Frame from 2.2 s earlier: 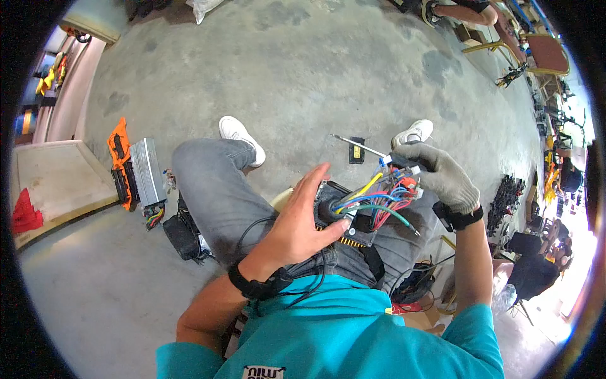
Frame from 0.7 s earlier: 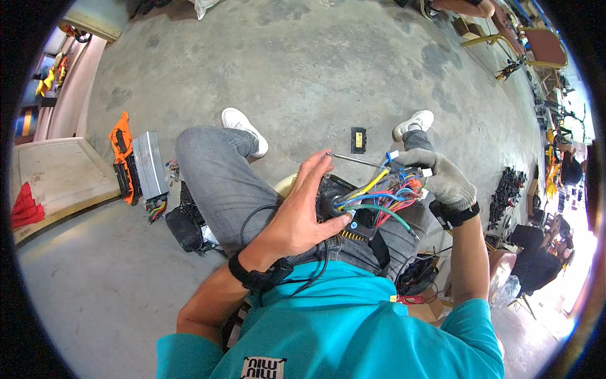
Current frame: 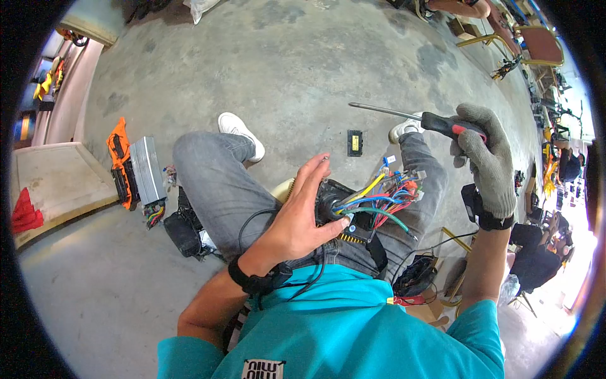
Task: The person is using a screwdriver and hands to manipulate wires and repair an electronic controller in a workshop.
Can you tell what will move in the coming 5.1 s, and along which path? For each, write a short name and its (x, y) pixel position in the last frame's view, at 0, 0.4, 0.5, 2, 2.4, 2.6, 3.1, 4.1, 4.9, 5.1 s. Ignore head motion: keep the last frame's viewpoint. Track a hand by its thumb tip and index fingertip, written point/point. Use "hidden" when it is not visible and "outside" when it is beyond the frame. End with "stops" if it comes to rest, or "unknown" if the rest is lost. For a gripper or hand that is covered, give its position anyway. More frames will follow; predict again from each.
black electronic controller with colored wires: (347, 211) (346, 210) (347, 209) (346, 210) (346, 210) (346, 210) (349, 203) stops
black and red screwdriver: (426, 120) (403, 145) (401, 143) (397, 140) (398, 139) (403, 136) (411, 171) (397, 162) (389, 158) (386, 162)
left hand: (341, 220)/(327, 156) (342, 218)/(326, 155) (341, 217)/(325, 156) (340, 217)/(327, 162) (339, 219)/(327, 161) (339, 219)/(325, 161) (344, 208)/(321, 156) (347, 203)/(321, 150) (347, 204)/(324, 144) (348, 205)/(326, 144)
right hand: (462, 128)/(458, 109) (437, 143)/(435, 128) (434, 141)/(432, 122) (428, 133)/(431, 110) (431, 135)/(434, 113) (436, 133)/(441, 110) (447, 199)/(477, 138) (425, 190)/(451, 138) (434, 175)/(423, 116) (428, 176)/(420, 120)

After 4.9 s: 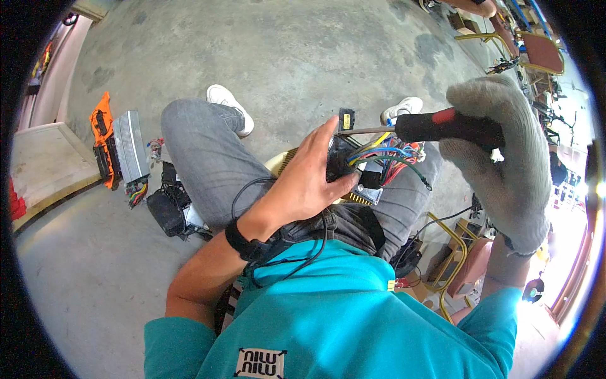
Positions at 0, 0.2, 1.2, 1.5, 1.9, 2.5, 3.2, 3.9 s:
black and red screwdriver: (415, 128) (415, 130) (409, 114) (411, 119) (413, 118) (410, 115) stops
right hand: (453, 150)/(454, 90) (452, 149)/(456, 93) (451, 115)/(444, 79) (452, 112)/(444, 64) (454, 109)/(443, 71) (462, 123)/(455, 72) (453, 116)/(445, 58) (461, 108)/(446, 47)

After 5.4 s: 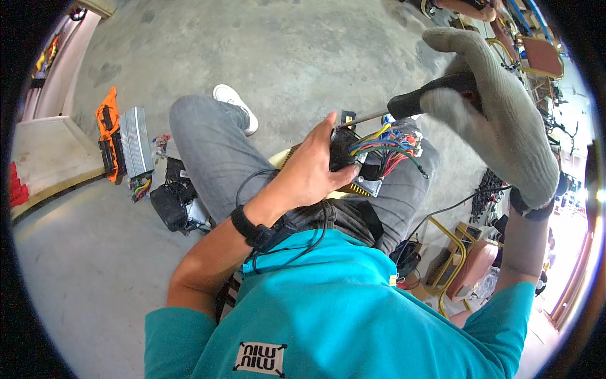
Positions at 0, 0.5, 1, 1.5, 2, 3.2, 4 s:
black electronic controller with colored wires: (354, 163) (355, 165) (356, 167) (354, 165) (352, 167) (360, 138) (368, 139)
black and red screwdriver: (403, 106) (404, 105) (405, 108) (406, 104) (472, 50) (364, 130) (366, 131)
left hand: (351, 168)/(330, 110) (354, 170)/(334, 114) (354, 171)/(335, 116) (353, 171)/(335, 119) (349, 168)/(332, 120) (360, 140)/(335, 103) (370, 142)/(342, 106)
right hand: (448, 113)/(440, 53) (444, 108)/(432, 49) (450, 116)/(433, 66) (446, 109)/(435, 64) (484, 70)/(480, 56) (367, 127)/(365, 133) (367, 127)/(367, 130)

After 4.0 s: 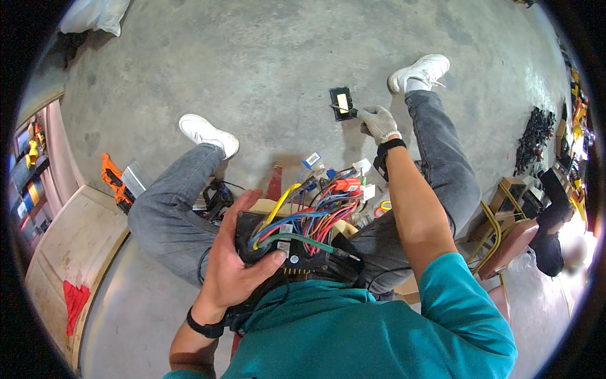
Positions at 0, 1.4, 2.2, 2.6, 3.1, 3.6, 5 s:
black electronic controller with colored wires: (284, 244) (268, 289) (267, 288) (269, 288) (268, 288) (267, 288) (266, 279)
black and red screwdriver: (355, 113) (316, 213) (336, 249) (260, 315) (244, 310) (242, 314) (262, 322)
small metal screw: hidden (226, 229) (222, 247) (223, 246) (215, 261) (208, 276) (203, 284)
left hand: (282, 254)/(247, 191) (268, 293)/(226, 242) stops
right hand: (354, 110)/(358, 109) (353, 223)/(336, 193) (388, 293)/(405, 245) (290, 357)/(297, 346) (264, 351)/(260, 333) (263, 355)/(260, 338) (298, 376)/outside

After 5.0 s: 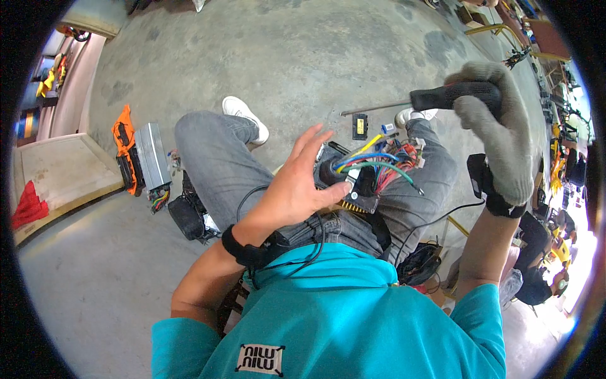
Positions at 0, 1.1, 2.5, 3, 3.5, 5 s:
black electronic controller with colored wires: (347, 181) (348, 155) stops
black and red screwdriver: (421, 99) (457, 148) (453, 146) (453, 148) (453, 148) (447, 132)
small metal screw: (343, 114) (396, 148) stops
left hand: (343, 189)/(324, 131) (351, 146)/(334, 116) (347, 151)/(335, 118) (349, 151)/(331, 118) (348, 153)/(335, 119) (349, 151)/(337, 119)
right hand: (458, 96)/(461, 68) (481, 155)/(492, 128) (473, 156)/(487, 125) (473, 158)/(487, 125) (474, 159)/(487, 125) (473, 135)/(477, 90)

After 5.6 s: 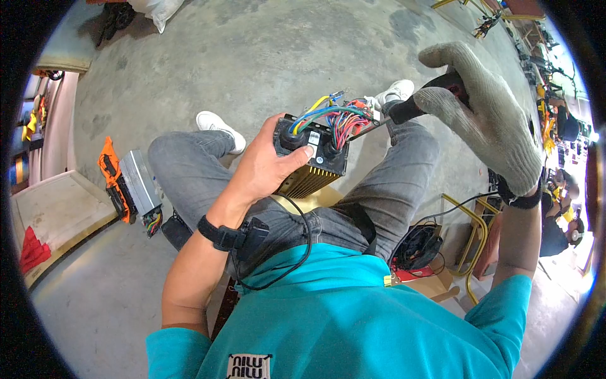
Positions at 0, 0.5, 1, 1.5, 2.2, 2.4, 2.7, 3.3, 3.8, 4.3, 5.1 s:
black and red screwdriver: (401, 112) (404, 116) (404, 117) (407, 117) (405, 117) (404, 121) (404, 122) (407, 119) (405, 123) (406, 122) (402, 126)
right hand: (428, 109)/(424, 60) (435, 117)/(430, 65) (435, 118)/(427, 63) (441, 109)/(440, 64) (437, 108)/(438, 62) (436, 112)/(430, 61) (437, 115)/(430, 65) (450, 110)/(440, 62) (433, 118)/(429, 66) (438, 117)/(437, 68) (432, 120)/(427, 62)

